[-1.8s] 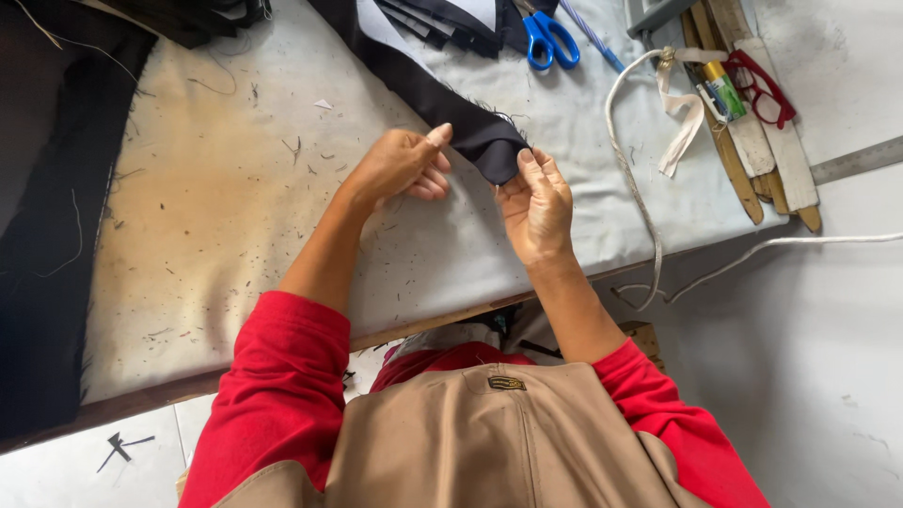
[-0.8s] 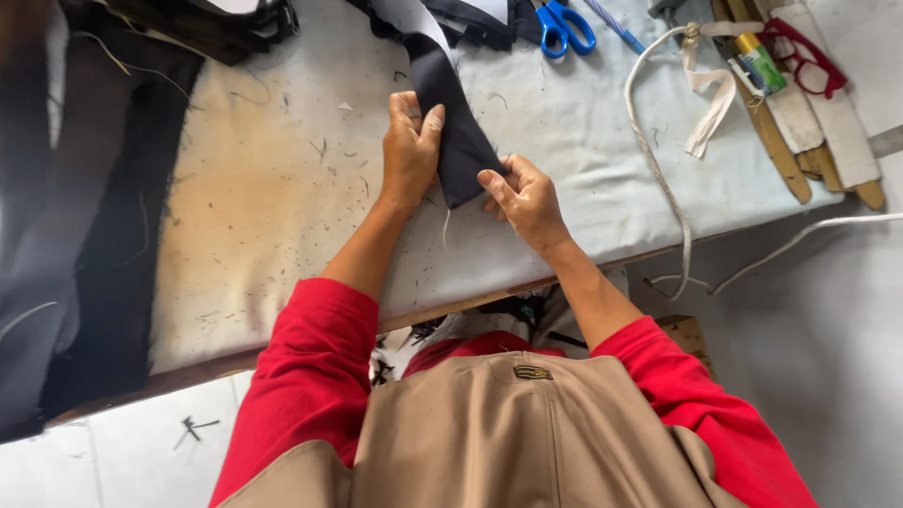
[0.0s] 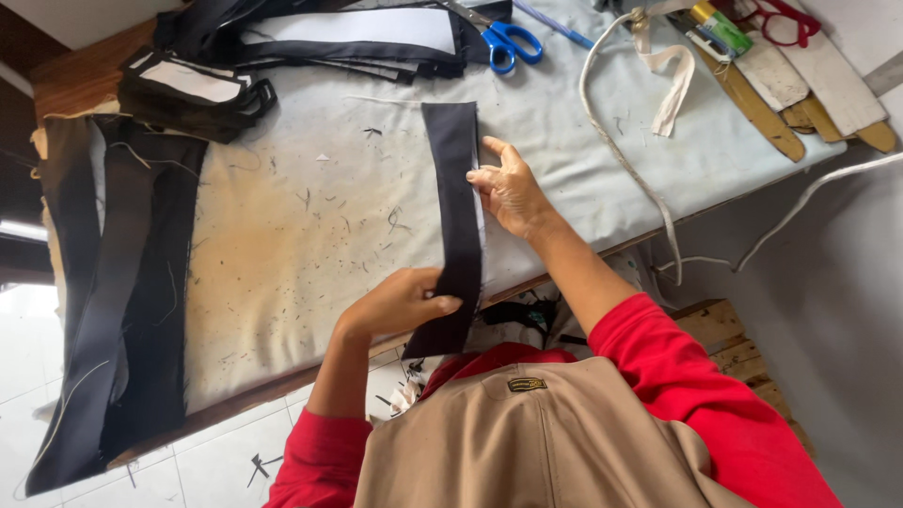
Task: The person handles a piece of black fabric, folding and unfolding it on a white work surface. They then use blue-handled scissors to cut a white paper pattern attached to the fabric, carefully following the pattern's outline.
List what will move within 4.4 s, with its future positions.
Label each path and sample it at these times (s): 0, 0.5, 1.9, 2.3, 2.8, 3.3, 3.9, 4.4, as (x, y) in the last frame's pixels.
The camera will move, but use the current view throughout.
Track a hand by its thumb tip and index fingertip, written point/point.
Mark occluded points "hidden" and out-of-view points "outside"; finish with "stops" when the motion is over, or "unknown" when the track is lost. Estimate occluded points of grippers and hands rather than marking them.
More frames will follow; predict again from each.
long black fabric strip: (460, 226) (412, 209) (69, 268) (93, 299) (79, 219) stops
left hand: (460, 307)/(465, 291) (293, 312)/(265, 283) outside (42, 439)/(13, 440) (135, 194)/(123, 162) (369, 85)/(371, 72) (316, 65)/(328, 48) (341, 69)/(347, 53)
right hand: (471, 175)/(486, 142) (475, 168)/(495, 118) (460, 179)/(450, 159) (464, 173)/(458, 156) (466, 167)/(457, 155) (470, 168)/(460, 156) (469, 69)/(464, 56) (443, 37)/(453, 44)

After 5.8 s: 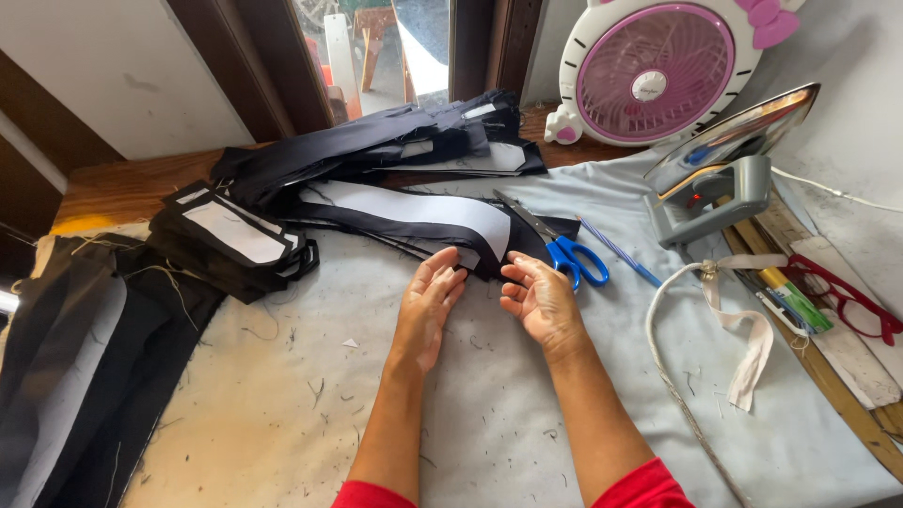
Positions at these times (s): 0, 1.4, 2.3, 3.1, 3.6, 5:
black fabric strip with white pattern: (409, 212) (412, 219) (524, 371) (542, 379) (515, 331) (357, 241)
left hand: (450, 272)/(452, 249) (425, 269)/(478, 257) (459, 288)/(449, 237) (562, 354)/(542, 285) (486, 286)/(467, 264) (386, 260)/(419, 261)
right hand: (516, 259)/(512, 255) (506, 249)/(500, 262) (628, 283)/(602, 269) (591, 242)/(549, 242) (542, 256)/(506, 243) (556, 245)/(555, 243)

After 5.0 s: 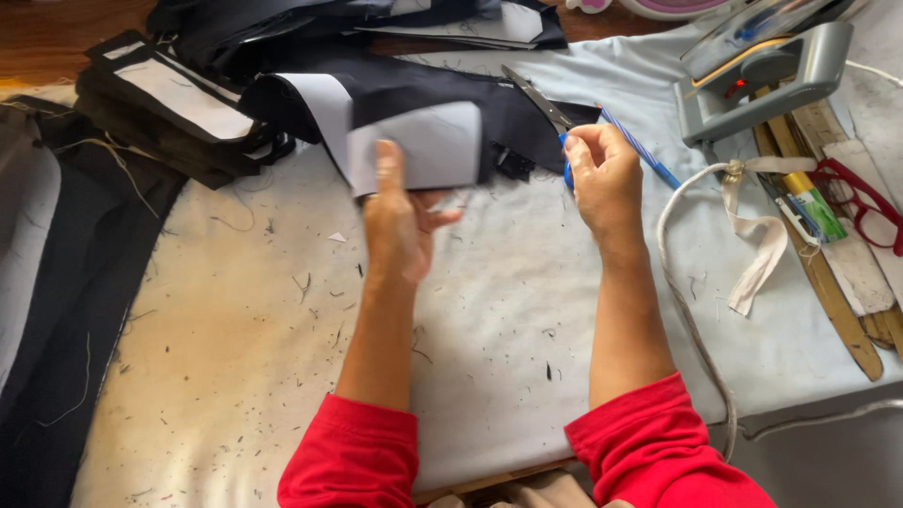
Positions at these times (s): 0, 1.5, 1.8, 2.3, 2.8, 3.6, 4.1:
black fabric strip with white pattern: (339, 120) (307, 156) (294, 139) (299, 137) (293, 139) (319, 150) (314, 152)
blue-handled scissors: (563, 130) (410, 201) (407, 210) (407, 216) (408, 223) (423, 207) (417, 210)
left hand: (377, 140)/(416, 146) (361, 133)/(369, 124) (332, 111)/(344, 106) (341, 110)/(343, 105) (327, 114)/(340, 108) (399, 140)/(384, 135) (393, 141)/(377, 133)
right hand: (573, 137)/(571, 134) (453, 240)/(435, 240) (448, 241)/(431, 246) (444, 236)/(432, 257) (435, 238)/(439, 266) (446, 223)/(439, 255) (437, 229)/(435, 259)

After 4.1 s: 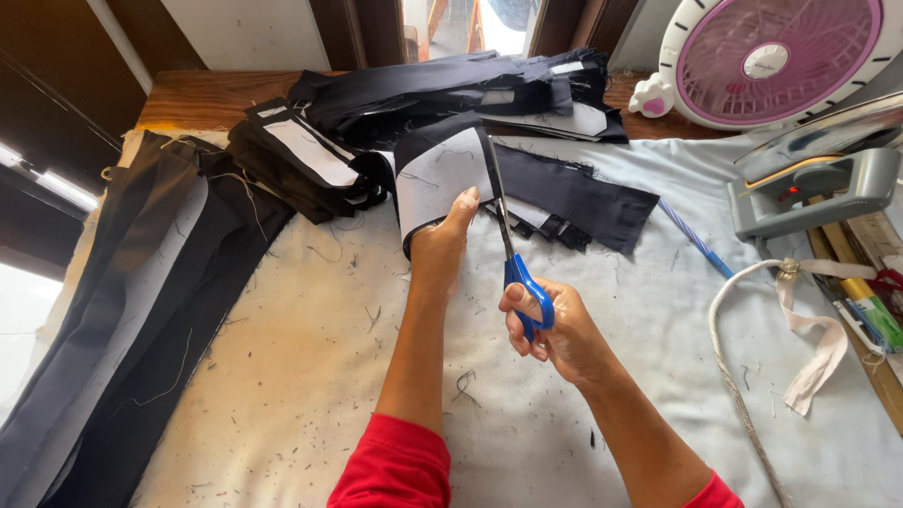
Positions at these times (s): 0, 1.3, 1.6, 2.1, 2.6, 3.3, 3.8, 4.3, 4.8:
black fabric strip with white pattern: (412, 205) (418, 216) (419, 216) (417, 215) (423, 221) (424, 221) (421, 220) (433, 216) (435, 280)
blue-handled scissors: (512, 258) (527, 250) (527, 250) (524, 251) (535, 247) (538, 245) (582, 231) (621, 225) (535, 279)
left hand: (481, 203)/(464, 196) (506, 225)/(487, 214) (505, 210)/(490, 207) (505, 208)/(487, 202) (510, 229)/(495, 223) (511, 227)/(494, 232) (512, 229)/(497, 217) (495, 215)/(515, 182) (504, 225)/(496, 190)
right hand: (510, 281)/(503, 308) (528, 271)/(505, 294) (527, 272)/(509, 295) (523, 274)/(508, 297) (530, 270)/(514, 292) (530, 269)/(516, 292) (559, 251)/(547, 262) (562, 257)/(567, 246) (530, 354)/(518, 332)

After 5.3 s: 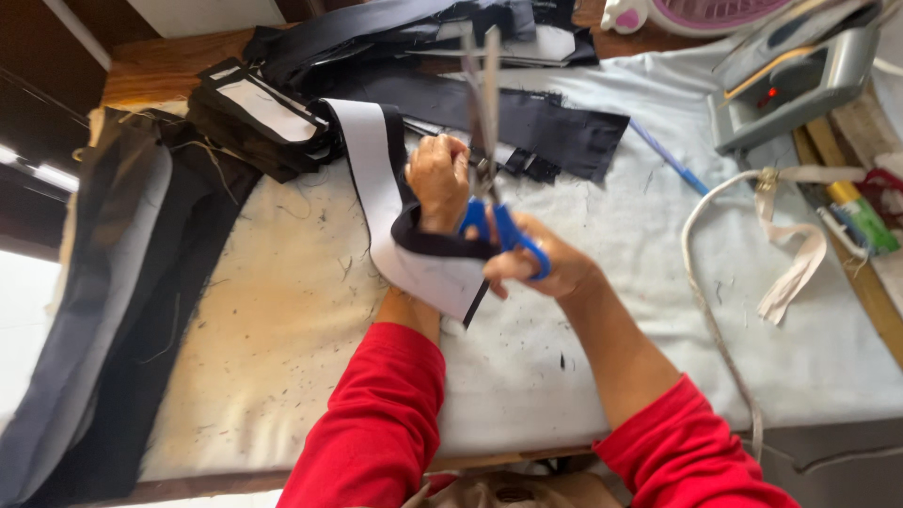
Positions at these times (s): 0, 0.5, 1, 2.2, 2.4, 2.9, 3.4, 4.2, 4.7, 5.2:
black fabric strip with white pattern: (384, 219) (389, 203) (399, 190) (382, 133) (361, 114) (326, 97) (341, 113) (359, 110) (361, 110) (352, 105)
blue-handled scissors: (485, 200) (549, 148) (558, 164) (515, 168) (469, 205) (454, 245) (461, 235) stops
left hand: (465, 154)/(459, 154) (502, 307)/(461, 248) (368, 131)/(306, 145) (424, 173)/(353, 152) (371, 157)/(350, 135) (337, 149)/(292, 136) (381, 152)/(341, 125) (397, 153)/(356, 123) (397, 154)/(356, 125) (391, 153)/(347, 123)
right hand: (484, 273)/(473, 248) (515, 202)/(508, 182) (538, 242)/(519, 206) (483, 221)/(492, 205) (462, 238)/(470, 242) (465, 274)/(461, 288) (471, 265)/(464, 284) (471, 260)/(467, 280) stops

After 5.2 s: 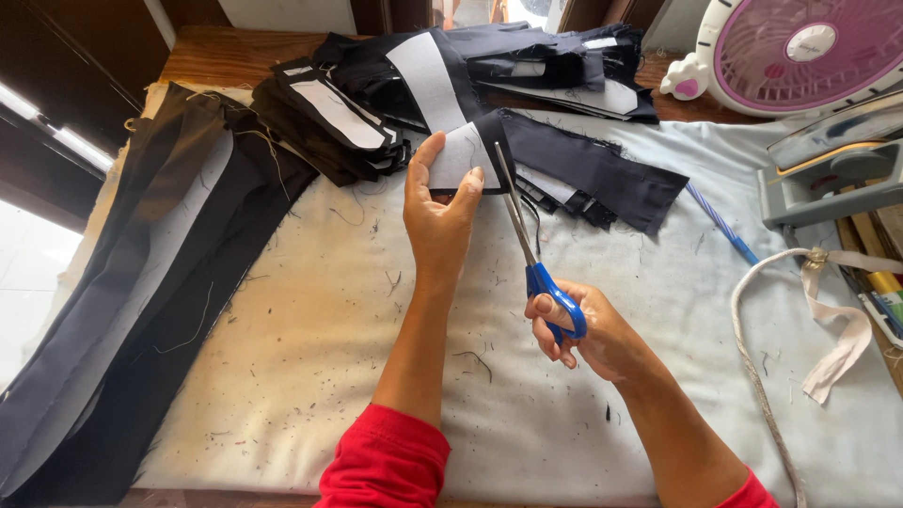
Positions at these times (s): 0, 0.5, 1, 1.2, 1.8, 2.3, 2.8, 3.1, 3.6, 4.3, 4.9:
black fabric strip with white pattern: (451, 121) (455, 127) (454, 127) (452, 126) (455, 127) (457, 129) (453, 124) (463, 139) (462, 135) (469, 145) (468, 146)
left hand: (481, 175)/(440, 138) (495, 178)/(455, 138) (492, 177)/(452, 137) (490, 177)/(448, 138) (475, 183)/(449, 130) (483, 197)/(451, 129) (471, 192)/(440, 128) (495, 205)/(472, 133) (491, 202)/(465, 132) (505, 204)/(482, 136) (491, 202)/(466, 135)

